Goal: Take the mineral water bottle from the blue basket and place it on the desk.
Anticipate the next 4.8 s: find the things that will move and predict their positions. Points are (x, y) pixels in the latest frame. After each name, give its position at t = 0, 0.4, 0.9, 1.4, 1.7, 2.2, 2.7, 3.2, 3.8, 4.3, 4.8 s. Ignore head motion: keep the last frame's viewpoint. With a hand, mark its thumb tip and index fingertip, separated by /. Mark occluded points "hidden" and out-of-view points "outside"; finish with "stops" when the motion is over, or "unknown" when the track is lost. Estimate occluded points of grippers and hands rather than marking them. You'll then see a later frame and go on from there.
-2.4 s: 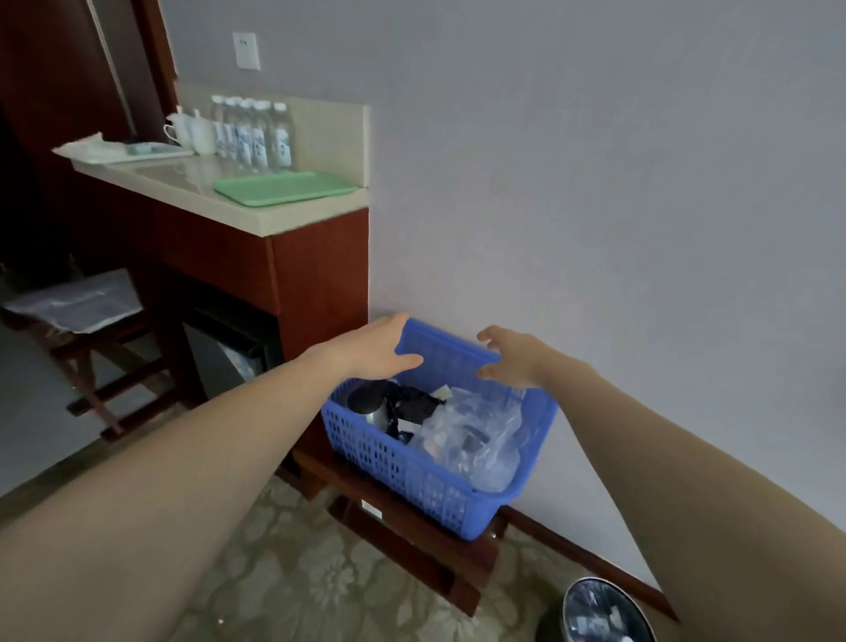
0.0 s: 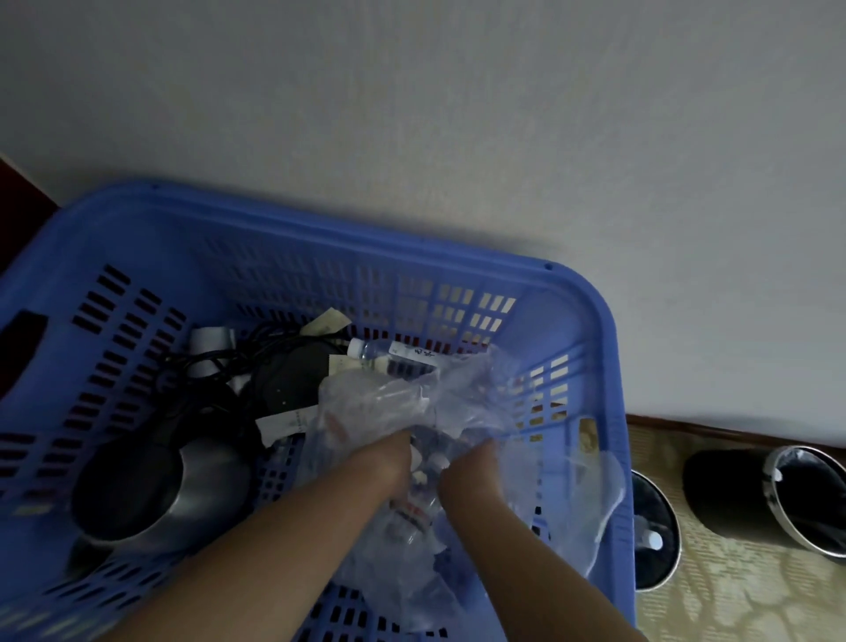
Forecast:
clear water bottle with white cap: hidden (393, 473) (407, 461) (479, 354) (768, 555) hidden hidden hidden hidden hidden hidden
clear water bottle with white cap: hidden (443, 503) (448, 472) (691, 392) outside hidden hidden hidden hidden hidden hidden
clear plastic bag: (430, 483) (433, 485) (430, 494) outside outside outside hidden hidden hidden hidden hidden
left hand: (400, 499)/(399, 451) (381, 510)/(381, 461) (406, 489)/(413, 399) (536, 391)/(506, 230) unknown
right hand: (458, 455)/(464, 455) (472, 481)/(471, 458) (462, 498)/(480, 453) (628, 346)/(686, 339) unknown

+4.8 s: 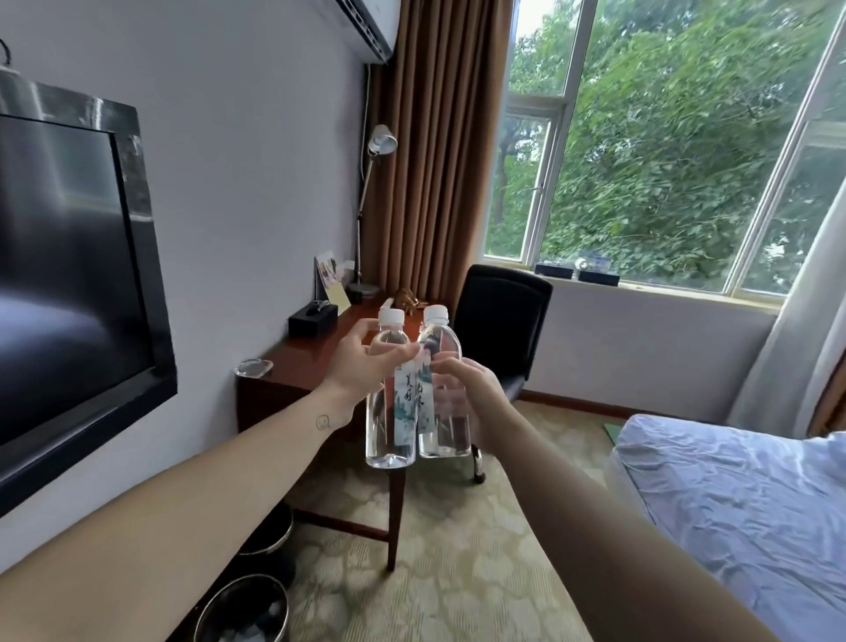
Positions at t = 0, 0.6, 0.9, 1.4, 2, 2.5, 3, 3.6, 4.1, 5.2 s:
clear water bottle with white cap: (391, 392) (394, 336) (390, 322) (350, 316) (287, 325) (258, 351) (250, 359) stops
clear water bottle with white cap: (442, 385) (426, 318) (423, 296) (383, 286) (318, 289) (288, 309) (279, 314) (285, 304) stops
left hand: (420, 344)/(396, 326) (412, 296)/(400, 296) (409, 284)/(397, 284) (367, 281)/(356, 280) (306, 293)/(295, 289) (281, 320)/(266, 314) (271, 330)/(255, 323) (264, 319)/(259, 317) stops
right hand: (428, 369)/(428, 367) (416, 314)/(419, 312) (412, 293)/(415, 292) (371, 289)/(374, 285) (306, 298)/(306, 296) (280, 324)/(275, 317) (279, 331)/(264, 323) (271, 315)/(267, 313) (268, 316)/(261, 315) (268, 315)/(259, 312)

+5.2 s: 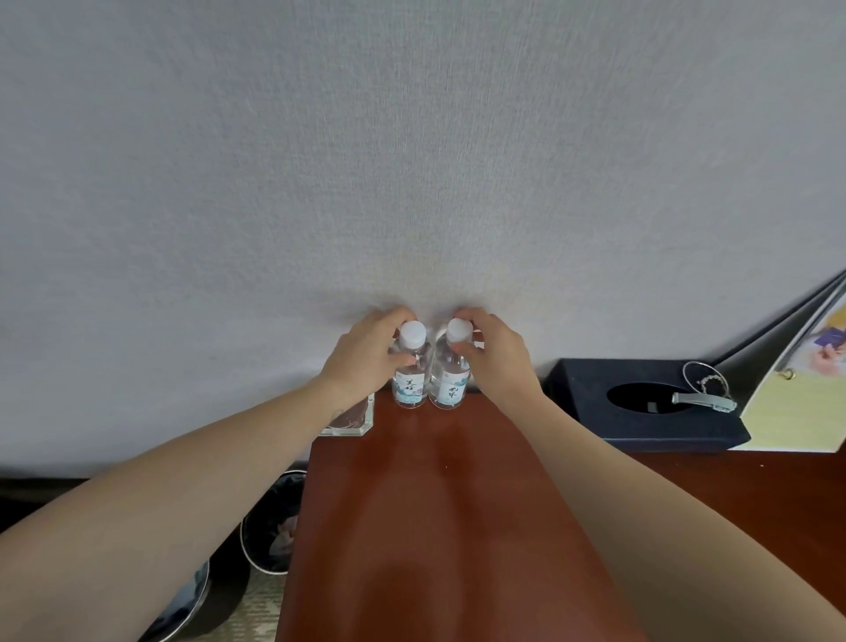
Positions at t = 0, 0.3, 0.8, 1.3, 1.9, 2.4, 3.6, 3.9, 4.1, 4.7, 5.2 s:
left hand: (416, 358)/(414, 333) (420, 354)/(413, 329) (417, 353)/(400, 314) (81, 406)/(74, 361) unknown
right hand: (457, 343)/(452, 318) (456, 342)/(456, 319) (452, 335)/(465, 299) (217, 368)/(229, 327) unknown

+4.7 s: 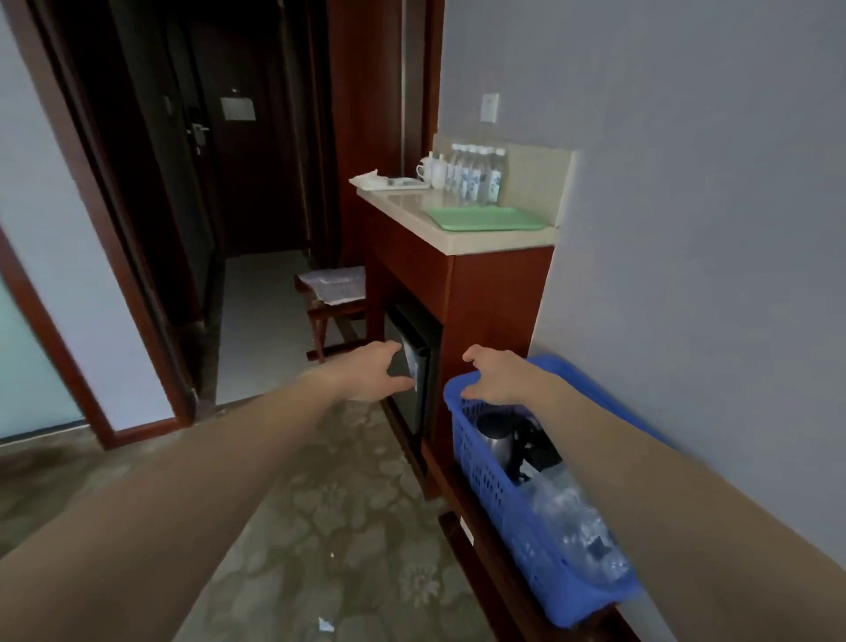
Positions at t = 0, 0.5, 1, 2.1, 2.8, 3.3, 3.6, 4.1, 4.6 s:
clear water bottle with white cap: hidden hidden hidden hidden (567, 527) (582, 441) (620, 379) (702, 326) outside
clear water bottle with white cap: hidden hidden hidden hidden (597, 510) (623, 453) (655, 393) (743, 333) outside
clear plastic bag: (578, 522) (578, 522) (578, 522) (579, 557) (590, 525) (587, 462) (575, 458) stops
left hand: (415, 378)/(398, 342) (490, 364)/(487, 343) (577, 411)/(579, 403) (579, 573)/(583, 552) (564, 529)/(569, 526) (601, 450)/(618, 438) (631, 385)/(647, 369) (740, 313)/(752, 305) outside
right hand: (461, 391)/(467, 356) (530, 381)/(543, 359) (601, 424)/(616, 418) (608, 554)/(615, 561) (590, 514)/(608, 530) (632, 449)/(647, 451) (656, 383)/(681, 378) (772, 282)/(791, 300) outside

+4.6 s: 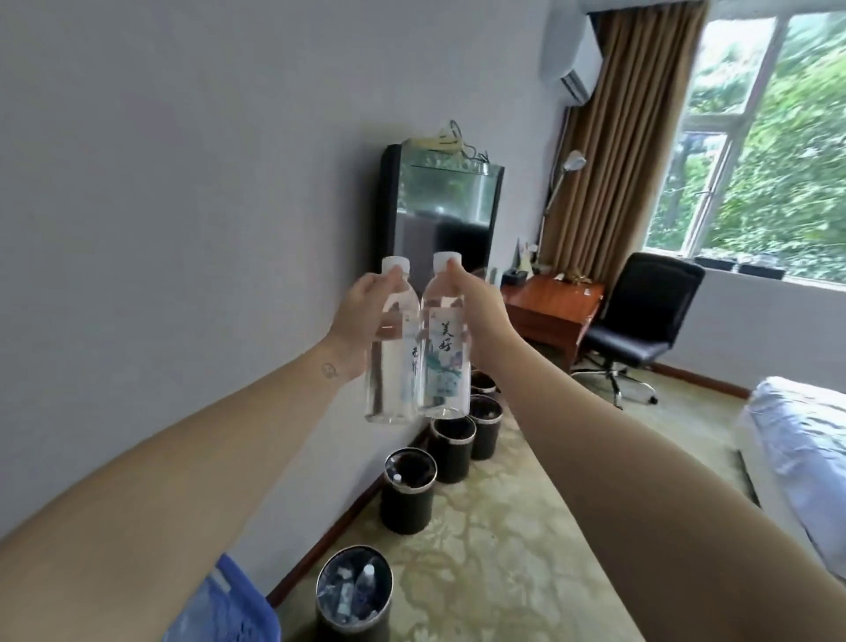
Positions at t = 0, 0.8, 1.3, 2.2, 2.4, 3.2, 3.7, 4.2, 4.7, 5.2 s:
clear water bottle with white cap: (393, 344) (696, 362) (696, 339) (656, 306) (662, 301) (690, 293) (659, 273) (630, 264) (634, 258) (633, 256)
clear water bottle with white cap: (444, 339) (748, 368) (739, 349) (691, 313) (696, 307) (717, 298) (681, 279) (649, 268) (651, 261) (647, 260)
left hand: (401, 271)/(405, 289) (710, 293)/(719, 321) (709, 281)/(721, 305) (669, 261)/(676, 281) (675, 258)/(680, 278) (697, 256)/(705, 272) (664, 242)/(671, 254) (636, 236)/(639, 248) stops
right hand: (447, 263)/(430, 298) (763, 298)/(731, 325) (756, 290)/(725, 312) (708, 268)/(684, 285) (710, 265)/(688, 281) (726, 262)/(707, 276) (689, 247)/(673, 260) (658, 241)/(644, 252) (656, 236)/(645, 247) (650, 238)/(641, 248)

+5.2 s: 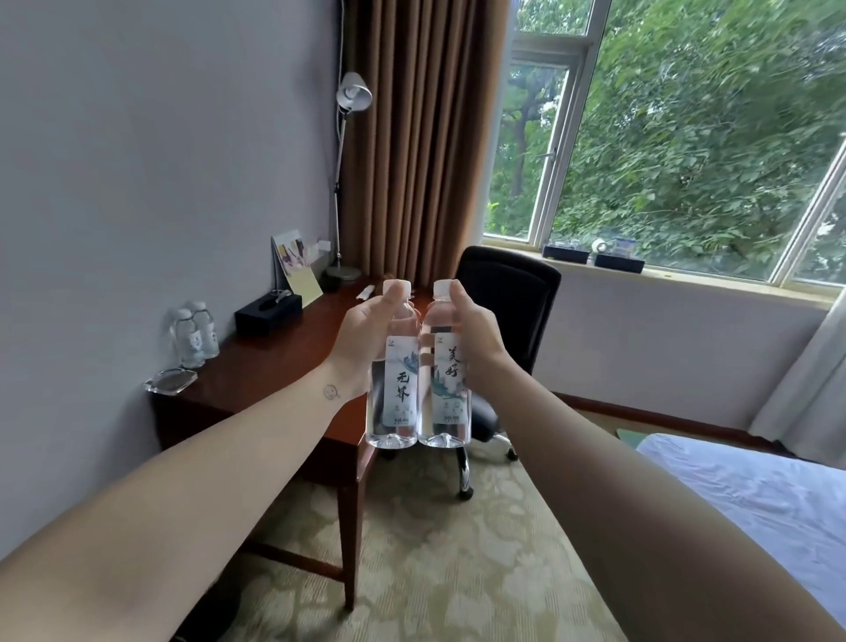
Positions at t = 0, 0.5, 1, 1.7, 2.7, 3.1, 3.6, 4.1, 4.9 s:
clear water bottle with white cap: (394, 367) (380, 315) (372, 286) (373, 267) (301, 273) (266, 287) (246, 295) (228, 308) (219, 315)
clear water bottle with white cap: (446, 367) (419, 315) (404, 288) (397, 263) (318, 268) (284, 280) (262, 282) (241, 299) (230, 308)
left hand: (409, 283)/(412, 320) (390, 252)/(393, 278) (379, 235)/(383, 255) (375, 225)/(376, 241) (289, 240)/(296, 253) (251, 256)/(257, 264) (233, 268)/(233, 274) (232, 292)/(218, 293) (210, 304)/(204, 300)
right hand: (451, 286)/(426, 325) (421, 254)/(403, 282) (404, 239)/(391, 262) (392, 224)/(384, 244) (301, 239)/(305, 255) (259, 260)/(264, 269) (237, 264)/(241, 271) (228, 292)/(224, 292) (220, 302)/(218, 299)

